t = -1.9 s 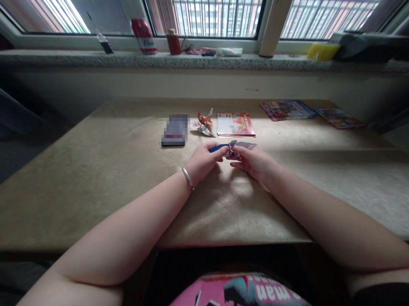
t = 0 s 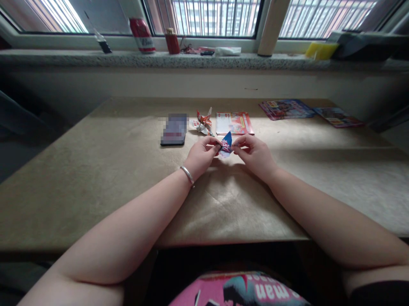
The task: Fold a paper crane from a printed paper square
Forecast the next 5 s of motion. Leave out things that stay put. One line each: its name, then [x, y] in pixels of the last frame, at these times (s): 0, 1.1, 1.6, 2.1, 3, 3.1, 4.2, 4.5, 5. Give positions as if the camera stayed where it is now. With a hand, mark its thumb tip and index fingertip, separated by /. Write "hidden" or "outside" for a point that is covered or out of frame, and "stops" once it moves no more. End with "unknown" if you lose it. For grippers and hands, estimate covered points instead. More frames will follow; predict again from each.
left hand: [223, 146]/[221, 146] [227, 151]/[219, 137] [232, 153]/[220, 136] [234, 153]/[228, 153] [229, 152]/[225, 152] [230, 150]/[225, 152] [230, 151]/[225, 150] [228, 146]/[225, 139] [225, 148]/[224, 144]

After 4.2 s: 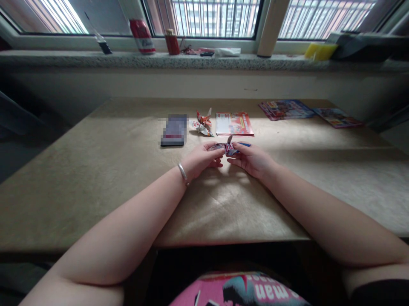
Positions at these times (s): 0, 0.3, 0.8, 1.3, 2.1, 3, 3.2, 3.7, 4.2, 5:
blue printed paper crane: [231, 150] [230, 150] [230, 150] [231, 151] [231, 151] [230, 153] [233, 156] [235, 155] [229, 148] [233, 165]
left hand: [230, 151]/[225, 150] [228, 146]/[225, 140] [225, 148]/[224, 144] [223, 148]/[222, 148] [223, 148]/[224, 150] [224, 147]/[225, 141] [228, 149]/[228, 150] [229, 152]/[225, 154] [222, 146]/[219, 148] [231, 152]/[233, 150]
right hand: [231, 144]/[230, 144] [229, 143]/[230, 145] [229, 143]/[233, 148] [228, 143]/[232, 148] [228, 144]/[233, 149] [230, 141]/[232, 150] [230, 140]/[233, 150] [236, 135]/[232, 144] [232, 140]/[231, 140] [229, 155]/[226, 159]

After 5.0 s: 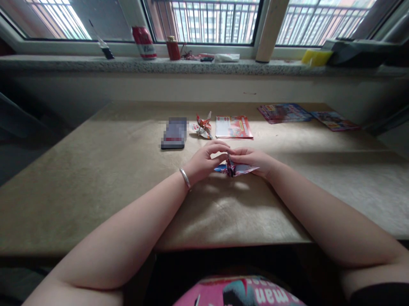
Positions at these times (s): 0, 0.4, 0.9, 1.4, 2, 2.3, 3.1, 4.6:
blue printed paper crane: [232, 168] [223, 150] [200, 136] [201, 132] stops
printed paper square, blue on one side: [233, 127] [233, 127] [233, 127] [233, 127] [233, 127] [233, 127] [232, 125] [235, 164]
left hand: [230, 155]/[233, 154] [213, 142]/[214, 142] [196, 135]/[195, 134] [198, 140]/[196, 127] [215, 158]/[218, 152] [218, 164]/[220, 152] [216, 159]/[217, 144] [224, 174]/[227, 158]
right hand: [228, 158]/[226, 162] [238, 142]/[237, 140] [239, 144]/[237, 140] [237, 145]/[235, 141] [247, 139]/[245, 134] [247, 137]/[244, 134] [246, 134]/[245, 134] [249, 167]/[239, 165]

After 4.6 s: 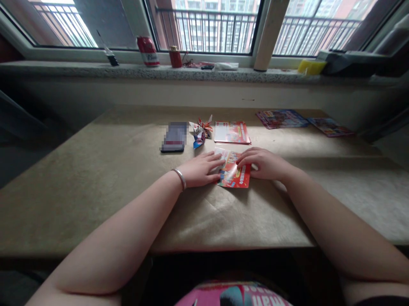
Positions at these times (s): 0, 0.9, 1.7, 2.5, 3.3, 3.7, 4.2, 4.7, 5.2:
left hand: [222, 177]/[226, 162] [221, 172]/[222, 160] [224, 172]/[222, 156] [227, 188]/[226, 159] [208, 171]/[215, 165] [216, 165]/[218, 158] [223, 168]/[223, 156] [223, 166]/[224, 168] [225, 160]/[227, 152]
right hand: [246, 171]/[237, 169] [243, 177]/[242, 179] [234, 164]/[234, 165] [237, 162]/[238, 163] [239, 161]/[241, 162] [239, 161]/[241, 162] [237, 160]/[238, 161] [233, 158]/[237, 159] [231, 158]/[235, 157]

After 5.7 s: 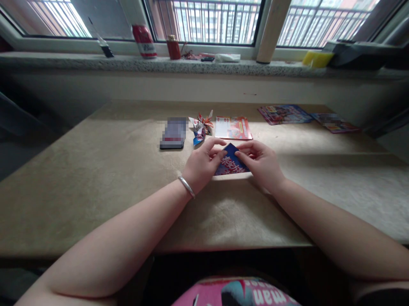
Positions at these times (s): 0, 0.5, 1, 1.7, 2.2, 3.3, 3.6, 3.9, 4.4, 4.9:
printed paper square, blue on one side: [231, 162] [231, 162] [232, 162] [231, 163] [230, 166] [230, 173] [230, 173] [230, 173] [231, 173] [234, 162]
left hand: [227, 154]/[227, 146] [227, 152]/[228, 149] [228, 154]/[229, 149] [230, 153]/[227, 152] [228, 155]/[227, 152] [226, 161]/[226, 160] [226, 161]/[226, 159] [226, 161]/[226, 159] [225, 165]/[225, 161] [231, 170]/[231, 164]
right hand: [235, 153]/[236, 151] [236, 153]/[237, 152] [236, 152]/[238, 153] [236, 154]/[236, 153] [235, 156]/[235, 157] [229, 159]/[231, 160] [229, 158]/[231, 160] [229, 158]/[231, 159] [228, 160]/[229, 161] [230, 151]/[230, 151]

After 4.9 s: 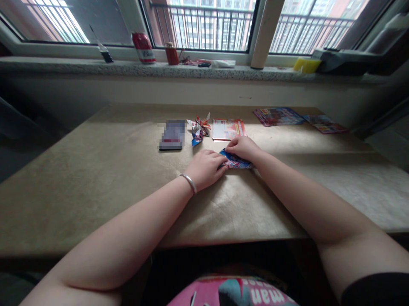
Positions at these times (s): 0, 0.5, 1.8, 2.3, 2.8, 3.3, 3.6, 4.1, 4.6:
left hand: [228, 168]/[228, 162] [228, 174]/[230, 160] [225, 182]/[232, 167] stops
right hand: [226, 151]/[227, 151] [226, 148]/[226, 148] [226, 148]/[227, 150] [228, 161]/[231, 158] [230, 166]/[236, 164] [236, 168]/[242, 165] [243, 169]/[249, 165] [254, 168]/[258, 166] [256, 163]/[257, 163]

